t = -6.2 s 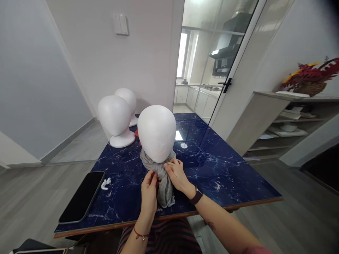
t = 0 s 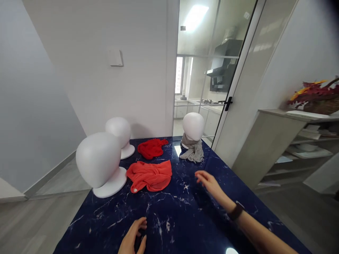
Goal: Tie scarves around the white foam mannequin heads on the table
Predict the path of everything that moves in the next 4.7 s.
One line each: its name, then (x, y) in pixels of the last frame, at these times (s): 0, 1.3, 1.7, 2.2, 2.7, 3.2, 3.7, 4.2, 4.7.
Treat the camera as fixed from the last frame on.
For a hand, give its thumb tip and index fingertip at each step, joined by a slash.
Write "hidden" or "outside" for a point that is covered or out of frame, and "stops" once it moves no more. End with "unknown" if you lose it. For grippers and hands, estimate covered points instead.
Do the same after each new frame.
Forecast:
white foam mannequin head: (101, 163) (101, 163) (101, 163) (107, 165) (113, 167) (148, 191) (146, 189) stops
coral red scarf: (150, 175) (150, 175) (150, 175) (164, 181) (204, 186) (192, 200) (192, 203) (229, 250) outside
right hand: (199, 174)/(196, 173) outside (151, 201)/(147, 185) (172, 185)/(169, 180) (212, 192)/(217, 178) (192, 222)/(192, 186) (203, 193)/(199, 188) outside unknown

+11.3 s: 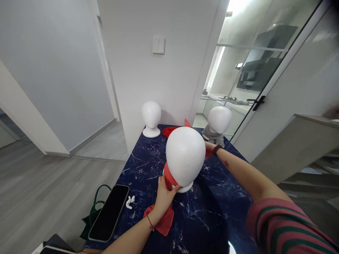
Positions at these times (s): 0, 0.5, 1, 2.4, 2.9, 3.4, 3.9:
coral red scarf: (168, 178) (191, 184) (192, 182) (184, 193) (188, 203) stops
left hand: (179, 183)/(170, 173) (178, 182)/(171, 173) (179, 183)/(173, 176) (178, 183)/(170, 171) (185, 190)/(187, 192) (182, 197)/(178, 193) (179, 197)/(176, 193)

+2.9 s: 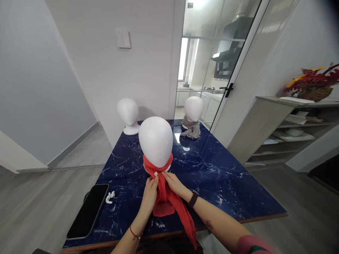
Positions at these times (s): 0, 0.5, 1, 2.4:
left hand: (159, 176)/(162, 178) (157, 183)/(154, 180) (153, 183)/(152, 181) (163, 178)/(159, 176)
right hand: (162, 172)/(157, 179) (162, 182)/(159, 175) (165, 175)/(164, 173) (166, 184)/(169, 183)

